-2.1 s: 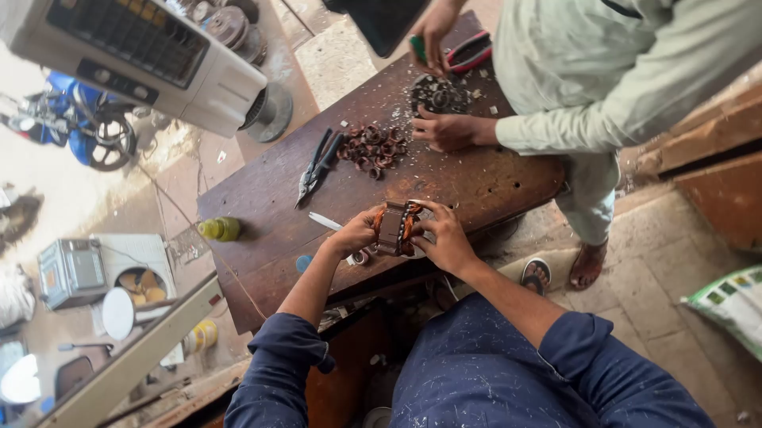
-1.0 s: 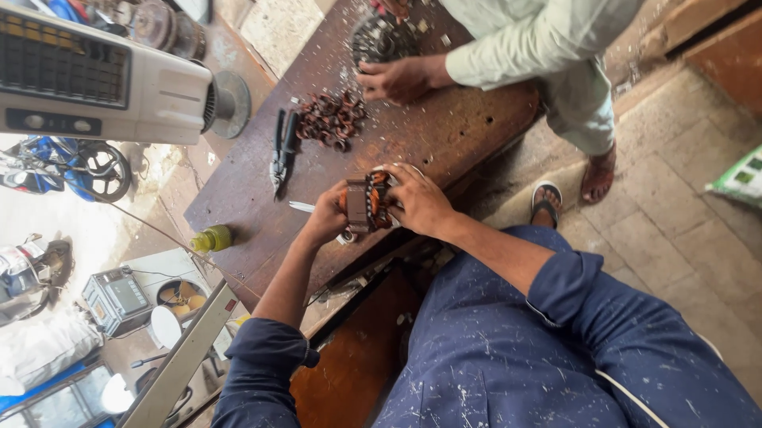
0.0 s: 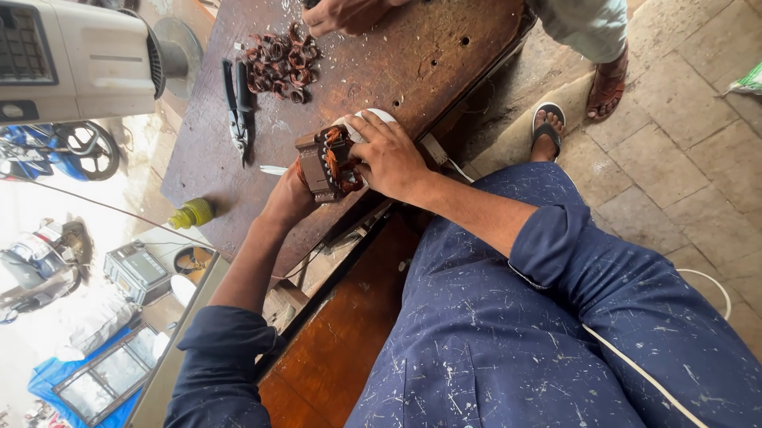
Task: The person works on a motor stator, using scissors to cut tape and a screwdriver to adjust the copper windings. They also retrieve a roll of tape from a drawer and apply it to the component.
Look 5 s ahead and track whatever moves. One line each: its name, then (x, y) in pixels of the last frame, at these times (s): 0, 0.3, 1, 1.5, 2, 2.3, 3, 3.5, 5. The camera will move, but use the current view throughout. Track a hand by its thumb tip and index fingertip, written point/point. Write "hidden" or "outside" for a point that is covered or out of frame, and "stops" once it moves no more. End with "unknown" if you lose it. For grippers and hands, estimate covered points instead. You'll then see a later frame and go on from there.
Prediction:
left hand: (340, 190)/(334, 164) (330, 183)/(327, 166) (334, 188)/(331, 175) (335, 183)/(334, 177) (331, 178)/(329, 172) (320, 193)/(324, 184) (336, 190)/(333, 180) (338, 194)/(330, 183) (348, 197)/(335, 192)
right hand: (361, 173)/(358, 164) (366, 164)/(361, 163) (351, 176)/(356, 168) (367, 182)/(347, 173) (367, 179)/(343, 172) (362, 183)/(349, 175) (363, 178)/(349, 172) (365, 175)/(351, 173) (361, 168)/(360, 164)

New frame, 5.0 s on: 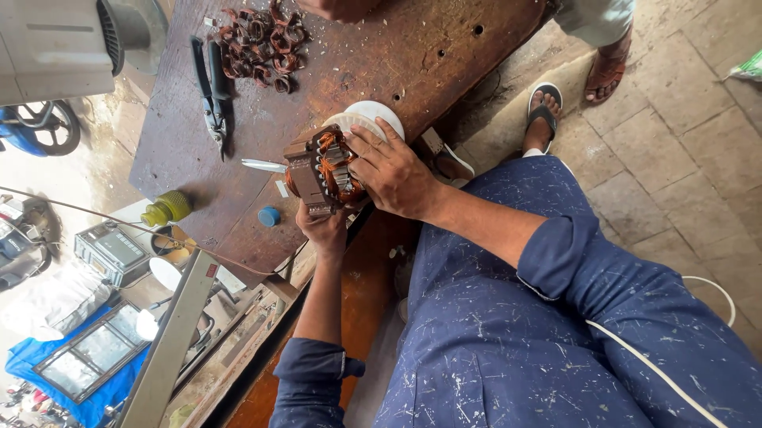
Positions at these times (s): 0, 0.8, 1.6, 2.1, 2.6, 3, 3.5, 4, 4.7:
motor stator with copper windings: (323, 170) (329, 187) (333, 178) (336, 173) (335, 171) (334, 174) stops
left hand: (345, 198)/(330, 190) (347, 215)/(310, 191) (355, 215)/(339, 172) (332, 190)/(338, 172) (342, 181)/(340, 164) (331, 179)/(333, 164) (346, 198)/(335, 168) (347, 207)/(341, 176) (346, 204)/(342, 195)
right hand: (362, 170)/(361, 166) (363, 189)/(358, 175) (368, 182)/(367, 178) (359, 185)/(360, 173) (363, 184)/(365, 175) (370, 180)/(370, 177) (371, 189)/(356, 166) (366, 186)/(355, 179) (382, 188)/(352, 184)

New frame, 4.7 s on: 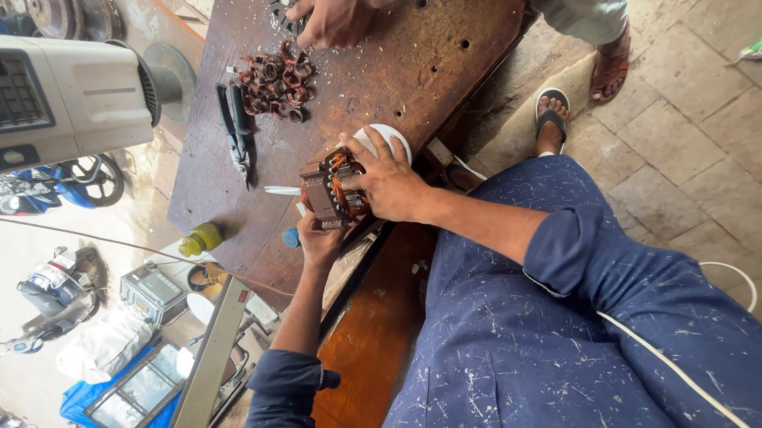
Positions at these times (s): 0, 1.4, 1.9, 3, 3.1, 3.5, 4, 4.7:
left hand: (347, 215)/(342, 207) (346, 219)/(341, 196) (351, 197)/(349, 175) (337, 207)/(338, 195) (334, 207)/(334, 200) (339, 198)/(331, 183) (364, 218)/(345, 200) (363, 211)/(352, 198)
right hand: (376, 194)/(347, 193) (366, 197)/(366, 184) (365, 193)/(371, 183) (371, 202)/(360, 194) (371, 204)/(361, 194) (371, 198)/(360, 191) (371, 207)/(358, 189) (382, 198)/(368, 191)

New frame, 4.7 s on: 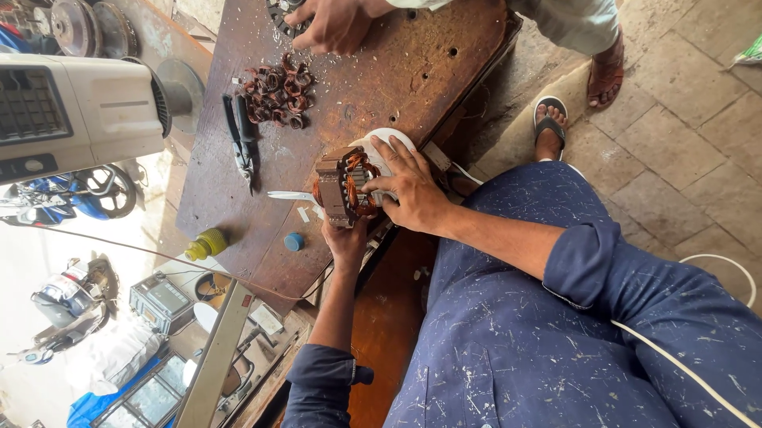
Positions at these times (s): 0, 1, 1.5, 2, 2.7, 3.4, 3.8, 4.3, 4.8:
wooden drawer: hidden hidden hidden hidden (488, 140) (510, 152) stops
yellow and red packet: hidden hidden hidden hidden (452, 117) (452, 117) (456, 107) (458, 110) (480, 115)
left hand: (365, 214)/(355, 202) (374, 201)/(348, 178) (380, 213)/(363, 199) (387, 239)/(329, 202) (362, 220)/(323, 204) (357, 217)/(320, 198) (354, 214)/(315, 199) (354, 208)/(315, 191) (358, 206)/(320, 190)
right hand: (384, 201)/(370, 195) (379, 189)/(382, 180) (411, 187)/(403, 184) (474, 153)/(484, 143) (489, 188)/(503, 183) (516, 217)/(541, 208) (475, 126)/(511, 69) (472, 164)/(474, 124) (524, 146)/(545, 130)

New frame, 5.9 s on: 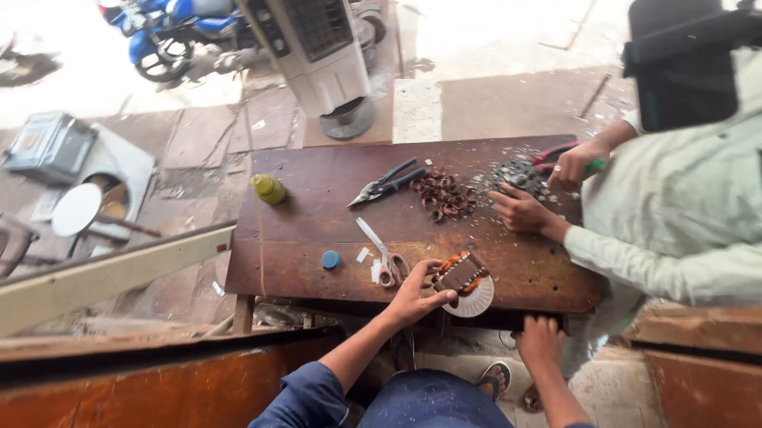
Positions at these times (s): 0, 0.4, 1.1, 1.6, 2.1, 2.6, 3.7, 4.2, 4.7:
motor stator with copper windings: (460, 275) (464, 267) (460, 273) (461, 270) (463, 266) (467, 266) (464, 254) (458, 255) (460, 260)
wooden drawer: (506, 321) (529, 308) stops
left hand: (448, 293)/(437, 263) (438, 252)/(442, 250) (455, 276)/(467, 271) (453, 269)/(463, 263) (453, 257)/(462, 247) (450, 269)/(463, 273) (455, 263)/(467, 254) (452, 285)/(448, 266) (459, 291)/(454, 268)
right hand: (516, 337)/(524, 324) (498, 308)/(500, 297) (471, 287)/(470, 284) (476, 291)/(478, 281) (468, 298)/(476, 272) (476, 291)/(477, 274) (448, 290)/(470, 263) (449, 295)/(460, 265) (451, 297)/(461, 269)

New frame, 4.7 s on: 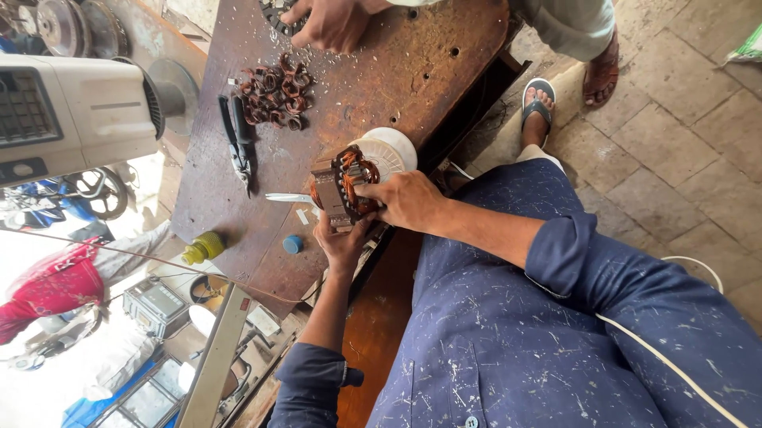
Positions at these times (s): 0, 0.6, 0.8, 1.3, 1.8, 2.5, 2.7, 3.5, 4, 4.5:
left hand: (371, 212)/(348, 199) (373, 217)/(347, 205) (373, 216)/(348, 203) (372, 214)/(347, 201) (376, 225)/(341, 193) (365, 239)/(345, 190) (359, 238)/(343, 194) (368, 235)/(347, 195) (340, 211)/(341, 196) (345, 210)/(342, 194)
right hand: (374, 218)/(356, 190) (372, 197)/(365, 189) (366, 195)/(366, 185) (366, 193)/(373, 185) (373, 201)/(372, 190) (372, 203)/(380, 191) (371, 206)/(377, 189) (373, 203)/(375, 196) (383, 219)/(376, 194) (370, 225)/(376, 193)

